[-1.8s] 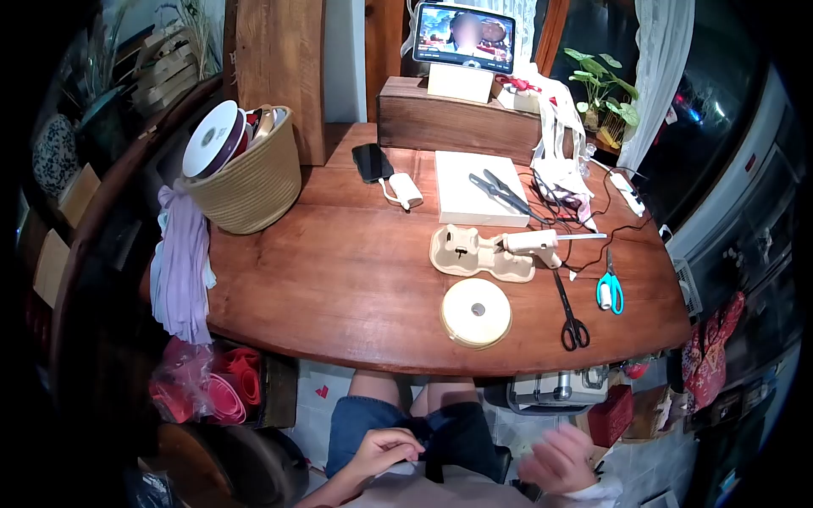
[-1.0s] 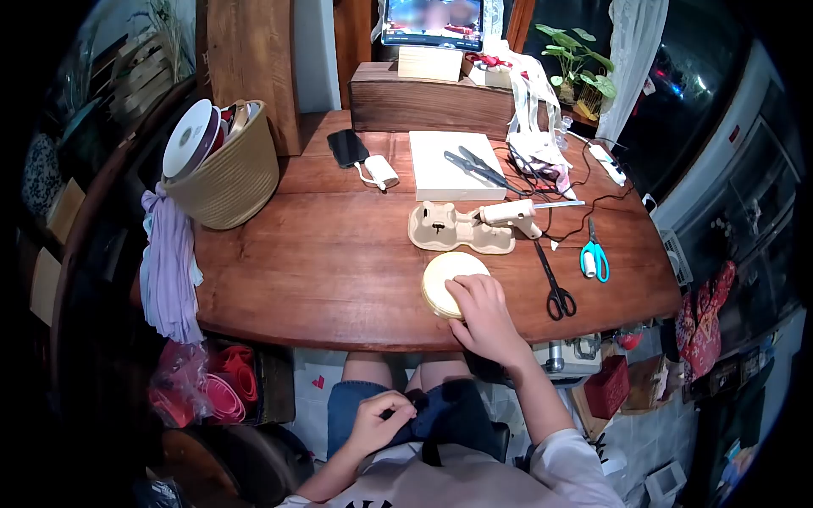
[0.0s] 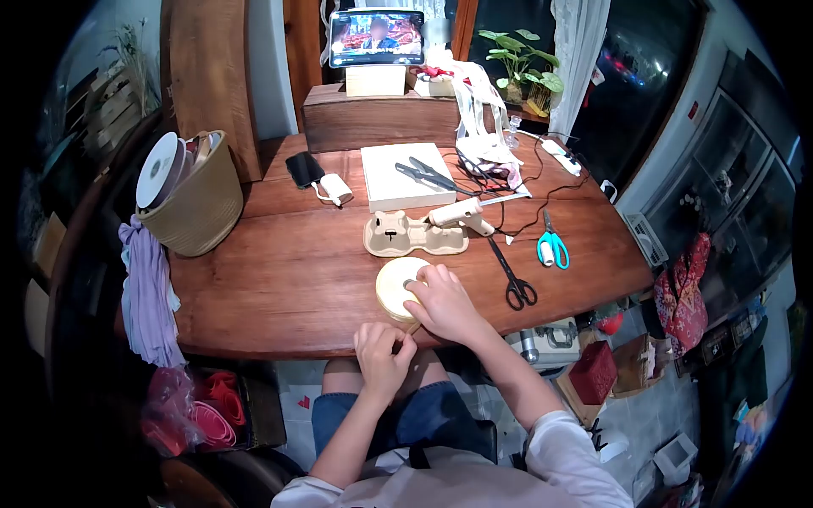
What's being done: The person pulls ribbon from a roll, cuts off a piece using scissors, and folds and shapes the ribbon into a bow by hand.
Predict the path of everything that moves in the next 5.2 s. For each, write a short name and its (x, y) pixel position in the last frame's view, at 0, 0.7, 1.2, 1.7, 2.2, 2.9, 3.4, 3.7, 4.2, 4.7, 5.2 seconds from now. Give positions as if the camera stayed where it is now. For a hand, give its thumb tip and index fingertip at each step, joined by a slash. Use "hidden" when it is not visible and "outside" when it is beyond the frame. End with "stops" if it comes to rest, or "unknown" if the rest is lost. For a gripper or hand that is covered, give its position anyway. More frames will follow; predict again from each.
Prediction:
pale yellow ribbon roll: (406, 288) (411, 282) (400, 304) stops
black scissors: (513, 281) (513, 281) (513, 281) (511, 281) (529, 341) (411, 397) (429, 406) (514, 321) (498, 297) stops
sheer pale yellow ribbon piece: hidden (245, 395) (254, 441) (342, 370) (384, 365) (371, 389) (378, 392) (372, 381) (355, 373) (383, 366) (149, 345)
right hand: (409, 309)/(411, 289) (411, 309)/(418, 281) (460, 284)/(466, 266) (522, 297)/(526, 283) (530, 364)/(523, 350) (418, 427)/(407, 403) (435, 423)/(427, 402) (515, 342)/(526, 328) (514, 312)/(510, 298) (478, 297)/(472, 288) (397, 347)/(397, 304)

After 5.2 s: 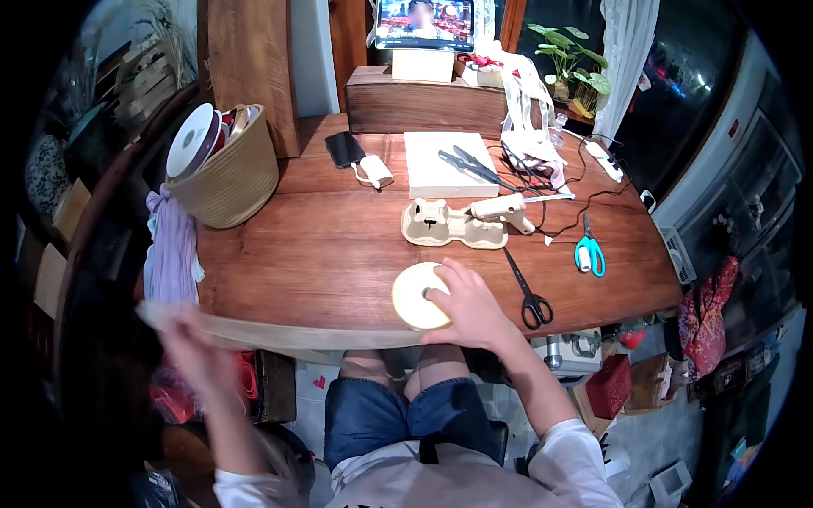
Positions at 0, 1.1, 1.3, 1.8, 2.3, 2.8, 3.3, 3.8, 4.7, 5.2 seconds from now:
pale yellow ribbon roll: (427, 296) (463, 279) stops
black scissors: (528, 297) (528, 297) (528, 297) (528, 297) (528, 297) (528, 297) (528, 297) (527, 297) (473, 373) (468, 364)
sheer pale yellow ribbon piece: (165, 317) hidden (75, 168) (230, 285) (272, 369) (358, 383) (415, 358) (410, 377) (397, 380) (393, 383)
sheer pale yellow ribbon piece: (299, 337) (167, 377) (130, 323) (230, 271) (278, 335) (388, 322) (435, 331) (428, 354) (417, 354) (406, 356)
right hand: (425, 340)/(431, 295) (421, 302)/(437, 233) (241, 457)/(164, 262) (449, 304)/(450, 294) (391, 246)/(401, 242) (456, 310)/(453, 303) (441, 311)/(440, 298) (538, 318)/(546, 300) (475, 398)/(471, 375) (489, 379)/(471, 363)

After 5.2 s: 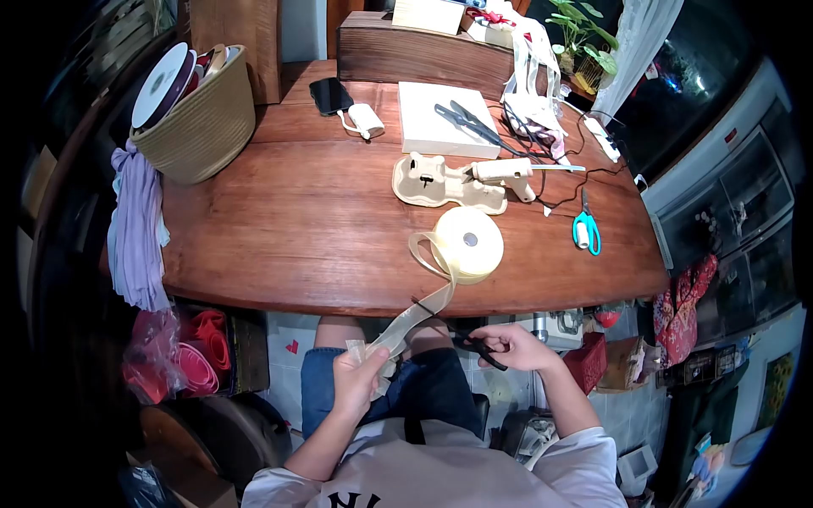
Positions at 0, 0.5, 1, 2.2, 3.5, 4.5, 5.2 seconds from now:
pale yellow ribbon roll: (467, 244) (467, 244) (471, 244) (625, 255) stops
black scissors: (462, 339) (550, 282) (554, 273) stops
sheer pale yellow ribbon piece: (384, 362) (362, 372) (315, 384) (349, 373) (394, 387) (444, 380) (439, 398)
sheer pale yellow ribbon piece: (398, 331) (361, 352) (302, 357) (340, 357) (392, 384) (439, 382) (346, 365)
left hand: (383, 350)/(385, 355) (349, 365)/(346, 373) (276, 367)/(281, 370) (335, 364)/(341, 372) (266, 373)/(272, 378) (422, 385)/(418, 377) (425, 405)/(420, 404)
right hand: (485, 357)/(467, 339) (551, 303)/(561, 287) (472, 286)/(473, 247) (511, 316)/(521, 286) (504, 384)/(507, 377) (471, 382)/(478, 377) (471, 401)/(473, 383)

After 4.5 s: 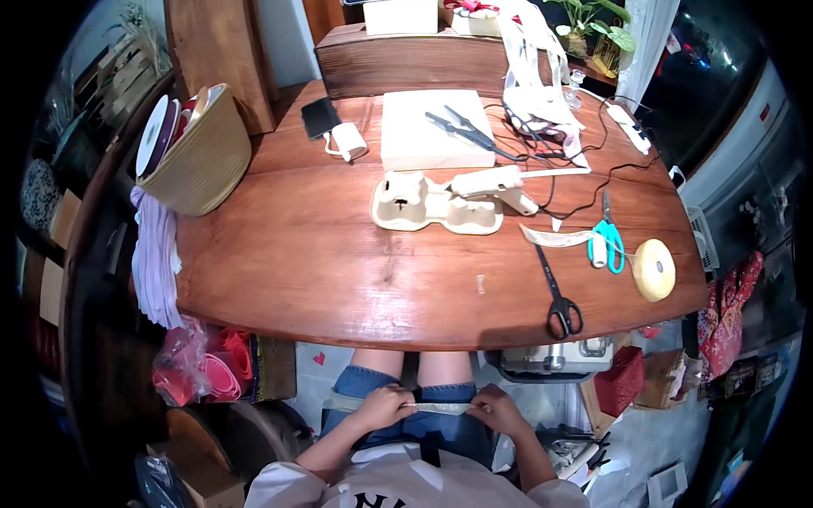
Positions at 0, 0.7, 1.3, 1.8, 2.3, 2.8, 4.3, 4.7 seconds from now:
sheer pale yellow ribbon piece: (438, 408) (421, 429) (396, 416) (393, 425) (408, 423) (348, 452) (377, 430) (388, 405)
sheer pale yellow ribbon piece: (438, 408) (396, 430) stops
left hand: (415, 412)/(413, 402) (401, 436)/(398, 434) (395, 424)/(397, 404) (381, 421)/(386, 416) (390, 428)/(396, 419) (284, 449)/(299, 445) (266, 384)/(293, 408) (321, 368)/(349, 369)
right hand: (469, 412)/(477, 408) (459, 435)/(463, 416) (417, 422)/(422, 417) (409, 422)/(410, 418) (428, 425)/(429, 419) (415, 458)/(425, 448) (529, 442)/(487, 456) (436, 408)/(425, 387)

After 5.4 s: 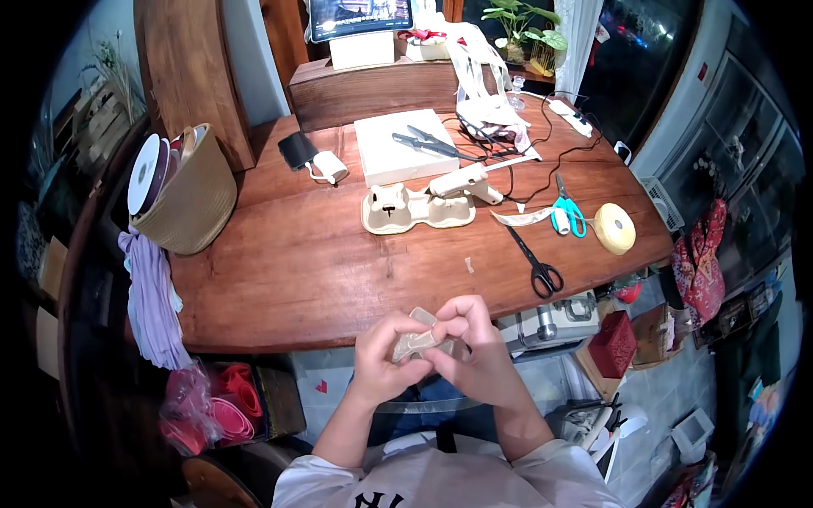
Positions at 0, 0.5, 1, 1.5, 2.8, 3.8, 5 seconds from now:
sheer pale yellow ribbon piece: (424, 339) (430, 371) (413, 372) (419, 376) (419, 389) (407, 367) (407, 379)
left hand: (427, 341)/(423, 333) (435, 368)/(431, 367) (412, 353)/(410, 352) (412, 364)/(408, 364) (411, 377)/(403, 372) (403, 368)/(384, 352) (405, 352)/(398, 316)
right hand: (426, 353)/(440, 324) (424, 350)/(412, 340) (417, 374)/(420, 360) (430, 368)/(426, 356) (437, 380)/(431, 367) (415, 388)/(416, 369) (413, 379)/(399, 387)

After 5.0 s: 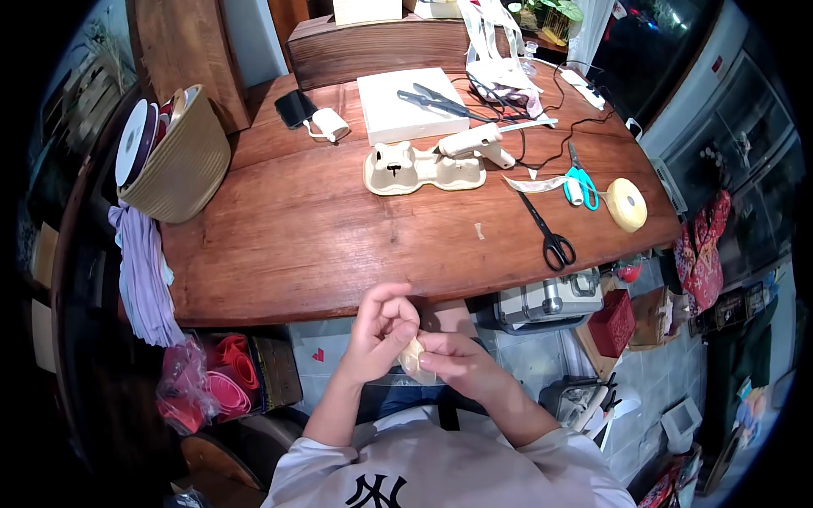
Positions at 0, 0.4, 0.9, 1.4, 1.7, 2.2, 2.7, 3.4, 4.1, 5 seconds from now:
sheer pale yellow ribbon piece: (414, 357) (424, 346) (423, 359) (425, 365) (413, 345) (413, 343) (422, 342) (420, 336) (419, 329) (427, 344)
left hand: (412, 326)/(406, 286) (416, 366)/(409, 343) (412, 365)/(414, 353) (403, 361)/(407, 357) (384, 339)/(384, 337) (376, 339)/(375, 339) (396, 348)/(397, 338) (370, 327)/(373, 338) (383, 326)/(382, 333) (382, 327)/(385, 330)
right hand: (420, 357)/(406, 365) (433, 345)/(409, 340) (425, 354)/(412, 364) (436, 342)/(416, 351) (474, 323)/(469, 313) (443, 347)/(448, 344) (445, 352)/(451, 350) (476, 320)/(469, 319) (442, 338)/(466, 300) (454, 338)/(459, 340)

